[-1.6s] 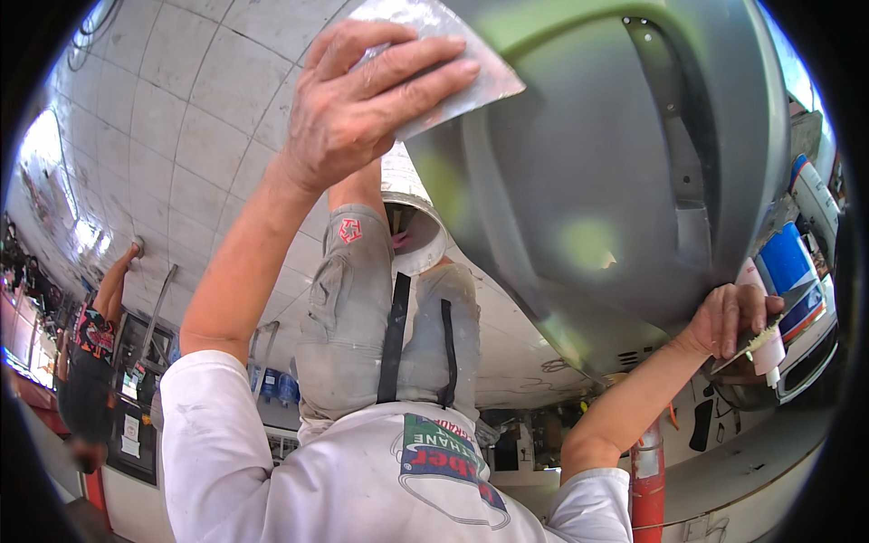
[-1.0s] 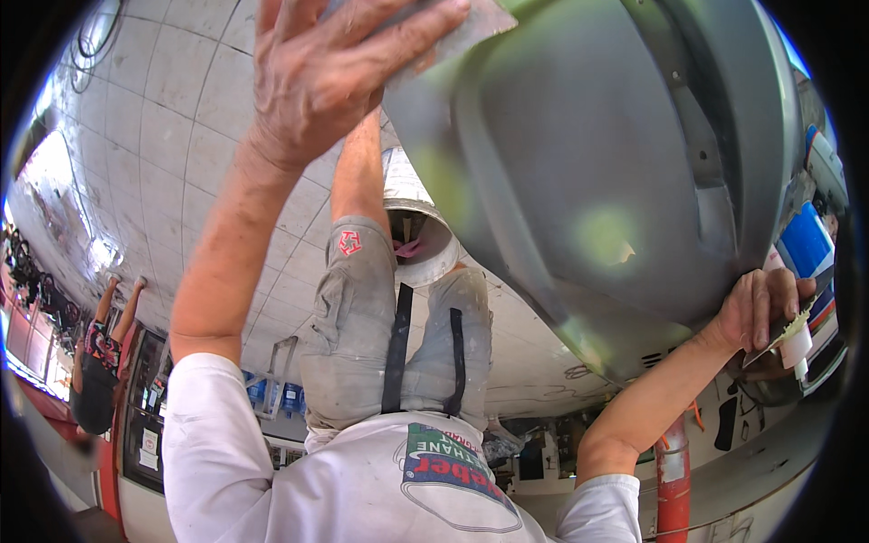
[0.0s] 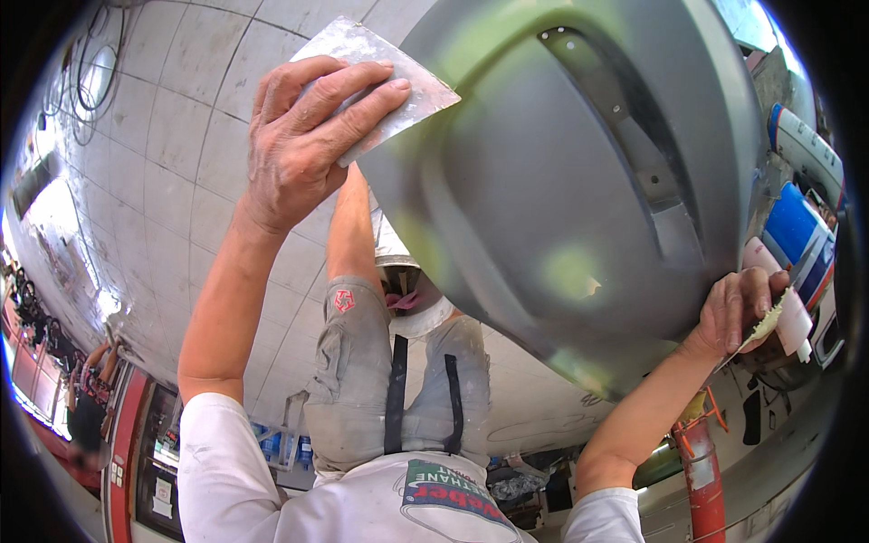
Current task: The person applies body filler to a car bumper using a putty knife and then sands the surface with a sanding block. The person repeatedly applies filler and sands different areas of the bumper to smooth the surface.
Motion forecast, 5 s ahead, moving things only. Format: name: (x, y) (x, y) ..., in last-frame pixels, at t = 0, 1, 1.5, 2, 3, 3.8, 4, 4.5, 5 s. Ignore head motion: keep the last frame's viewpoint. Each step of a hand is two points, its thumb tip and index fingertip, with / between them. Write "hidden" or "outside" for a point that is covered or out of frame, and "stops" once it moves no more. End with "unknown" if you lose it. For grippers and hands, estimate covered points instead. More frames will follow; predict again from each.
gray metal filler spreader: (373, 88) (496, 44) (523, 34) (541, 40) (403, 4) (463, 11) outside (443, 87) (534, 15)
rusty metal mixing plates with yellow filler: (763, 323) (760, 321) (760, 316) (760, 316) (755, 321) (755, 320) (714, 291) (670, 184) (761, 288)
left hand: (378, 120)/(403, 88) (516, 89)/(543, 50) (494, 64)/(544, 38) (514, 58)/(559, 30) outside (441, 17)/outside (497, 4)/outside (448, 213)/(526, 148) (505, 37)/(536, 12)
right hand: (783, 277)/(765, 306) (767, 312)/(749, 317) (760, 327)/(771, 283) (761, 324)/(771, 282) (754, 324)/(766, 281) (752, 323)/(763, 282) (732, 301)/(726, 239) (649, 238)/(655, 154) (766, 303)/(773, 246)

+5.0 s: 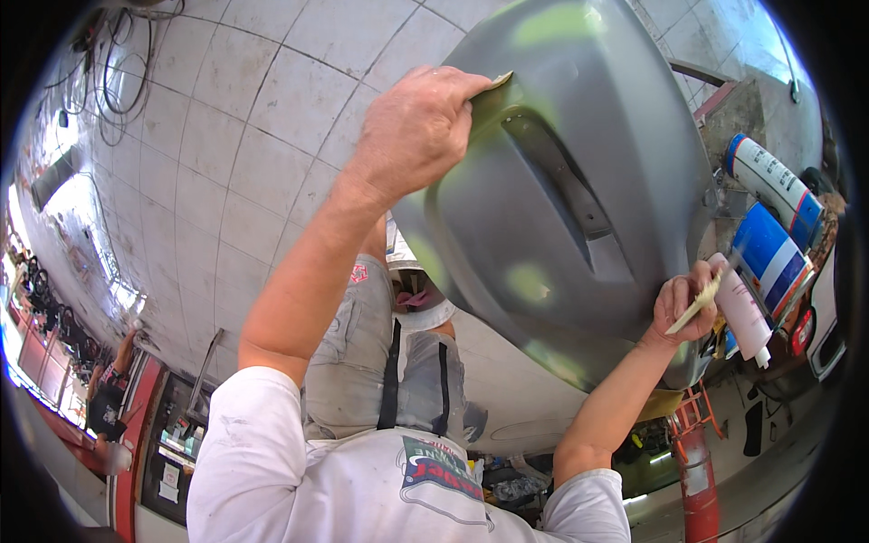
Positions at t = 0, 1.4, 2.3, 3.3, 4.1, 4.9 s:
gray metal filler spreader: (482, 87) (531, 133) (489, 143) (288, 202) (401, 273) (366, 259)
rusty metal mixing plates with yellow filler: (702, 296) (702, 300) (701, 298) (733, 291) (743, 294) (707, 273)
left hand: (460, 108)/(484, 84) (503, 142)/(540, 118) (500, 165)/(537, 156) (291, 206)/(286, 184) (391, 284)/(402, 270) (346, 260)/(377, 245)
right hand: (708, 310)/(716, 258) (700, 313)/(709, 264) (699, 313)/(708, 260) (745, 272)/(737, 256) (755, 292)/(746, 262) (709, 304)/(701, 275)

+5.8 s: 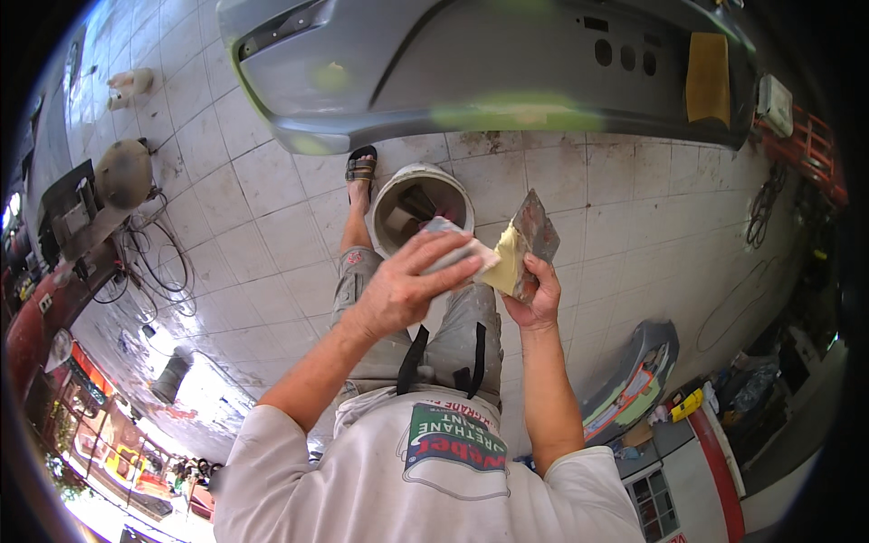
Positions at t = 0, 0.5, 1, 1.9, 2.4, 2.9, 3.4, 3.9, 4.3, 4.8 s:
gray metal filler spreader: (455, 250) (297, 54) (420, 263) (366, 318) (359, 270) (352, 224) (343, 163) (350, 171) (376, 184) (348, 163)
rusty metal mixing plates with yellow filler: (523, 247) (526, 273) (548, 248) (444, 254) (457, 206) (513, 159) (519, 180) (508, 179) (485, 171) (491, 171)
left hand: (438, 284)/(478, 264) (305, 69)/(311, 47) (416, 278)/(425, 260) (380, 341)/(376, 324) (398, 293)/(373, 261) (391, 228)/(369, 206) (374, 173)/(358, 148) (383, 177)/(362, 156) (401, 194)/(378, 167) (365, 170)/(340, 150)
right hand: (534, 260)/(519, 237) (530, 287)/(524, 260) (557, 254)/(546, 231) (446, 251)/(440, 234) (466, 220)/(457, 210) (518, 174)/(508, 150) (524, 195)/(514, 171) (515, 195)/(503, 168) (489, 187)/(477, 163) (498, 188)/(479, 159)

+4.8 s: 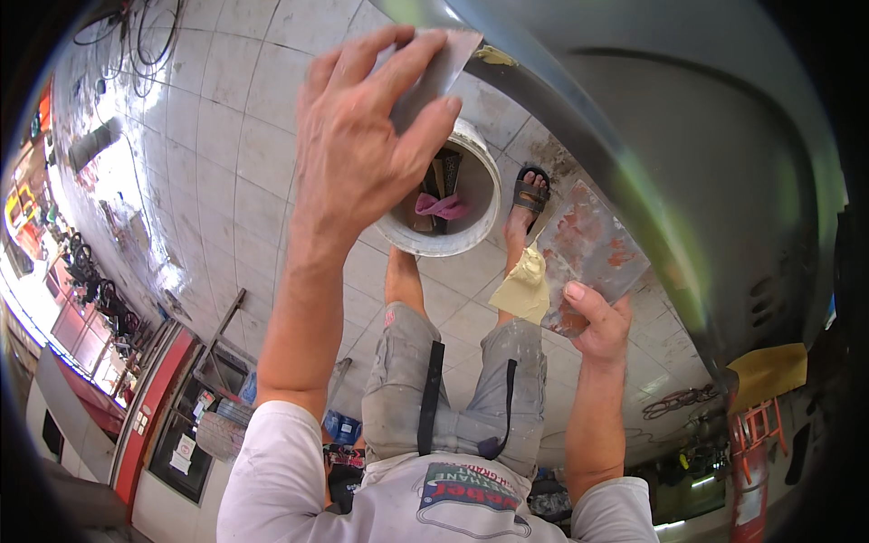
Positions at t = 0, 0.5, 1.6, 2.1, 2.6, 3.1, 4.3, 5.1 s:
gray metal filler spreader: (432, 75) (435, 88) (432, 89) (441, 89) (421, 77) (427, 144) (426, 264) (562, 407)
rusty metal mixing plates with yellow filler: (577, 258) (575, 267) (570, 255) (579, 255) (586, 260) (569, 279) (566, 385) (635, 394)
left hand: (444, 108)/(439, 47) (477, 128)/(489, 69) (455, 113)/(440, 67) (450, 110)/(447, 83) (430, 94)/(417, 51) (421, 160)/(424, 113) (432, 275)/(430, 252) (559, 427)/(574, 405)
right hand: (570, 292)/(573, 225) (568, 294)/(573, 229) (563, 284)/(570, 215) (568, 291)/(572, 242) (576, 290)/(584, 222) (562, 304)/(562, 243) (567, 396)/(574, 370) (633, 404)/(637, 375)

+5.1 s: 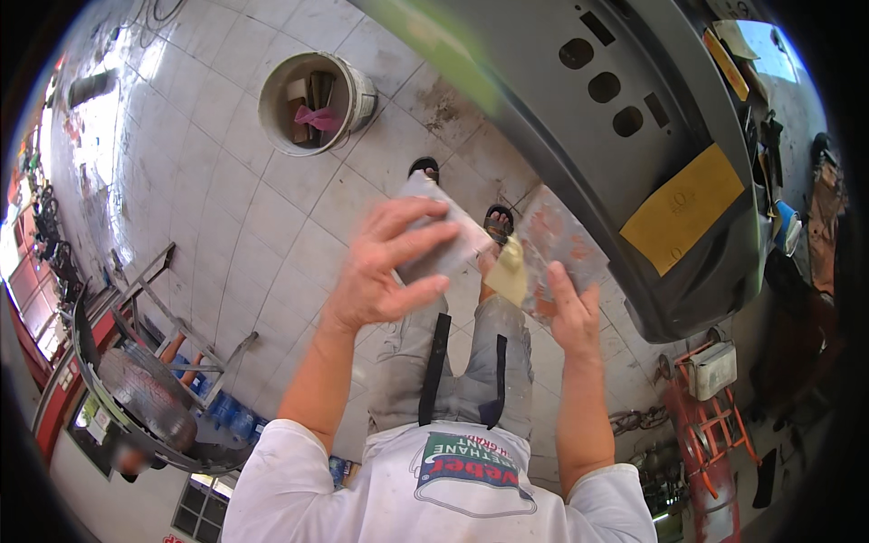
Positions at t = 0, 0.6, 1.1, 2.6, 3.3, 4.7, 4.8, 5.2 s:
gray metal filler spreader: (437, 233) (390, 69) (400, 56) (404, 52) (380, 42) (413, 57) (418, 58) (397, 54)
rusty metal mixing plates with yellow filler: (550, 258) (503, 214) (550, 215) (579, 200) (592, 209) (577, 202) (577, 204) (580, 211)
left hand: (440, 278)/(452, 226) (395, 111)/(414, 69) (399, 90)/(418, 52) (398, 75)/(418, 36) (379, 71)/(396, 30) (391, 81)/(414, 43) (403, 93)/(427, 50) (392, 89)/(415, 47)
right hand: (549, 266)/(549, 236) (507, 224)/(512, 198) (549, 226)/(560, 204) (589, 210)/(595, 183) (600, 218)/(615, 192) (584, 213)/(594, 183) (583, 213)/(593, 183) (587, 220)/(597, 192)

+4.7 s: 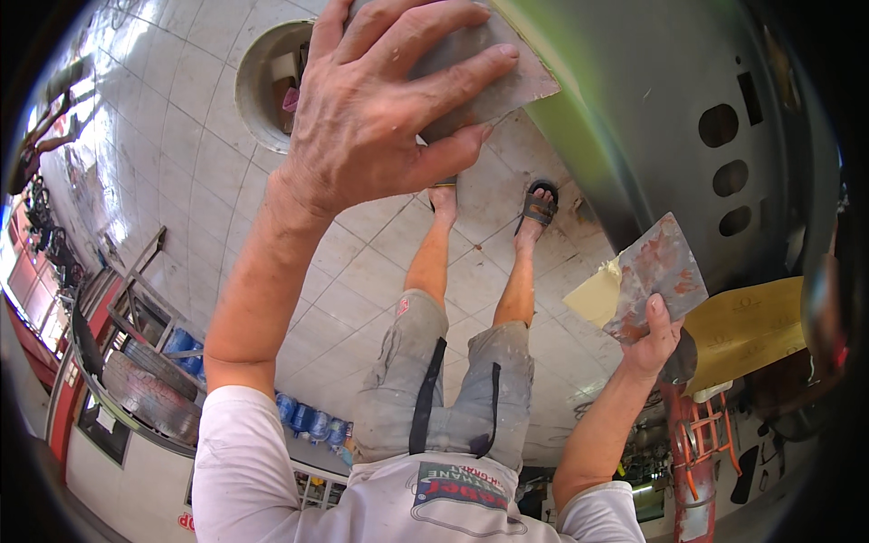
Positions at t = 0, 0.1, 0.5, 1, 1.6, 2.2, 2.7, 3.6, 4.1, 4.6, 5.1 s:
gray metal filler spreader: (475, 68) (479, 68) (446, 58) (433, 118) outside (468, 93) (394, 25) (358, 2) (415, 75) (405, 122) (302, 52)
rusty metal mixing plates with yellow filler: (642, 280) (642, 281) (641, 285) (612, 263) (662, 270) (651, 265) (656, 268) (580, 253) (569, 261) (571, 269) (567, 285)
left hand: (433, 101)/(483, 46) (450, 120)/(499, 58) (433, 111)/(482, 54) (430, 200)/(463, 96) (380, 1)/outside (486, 158)/(540, 122) (415, 40)/outside (393, 5)/outside (430, 128)/(447, 62) (408, 165)/(407, 93) (274, 47)/(284, 25)
right hand: (650, 303)/(662, 254) (649, 303)/(661, 254) (649, 305)/(661, 260) (612, 288)/(624, 235) (666, 291)/(684, 247) (655, 290)/(674, 243) (659, 289)/(680, 242) (576, 282)/(585, 222) (560, 290)/(568, 237) (562, 294)/(573, 241) (558, 309)/(565, 261)

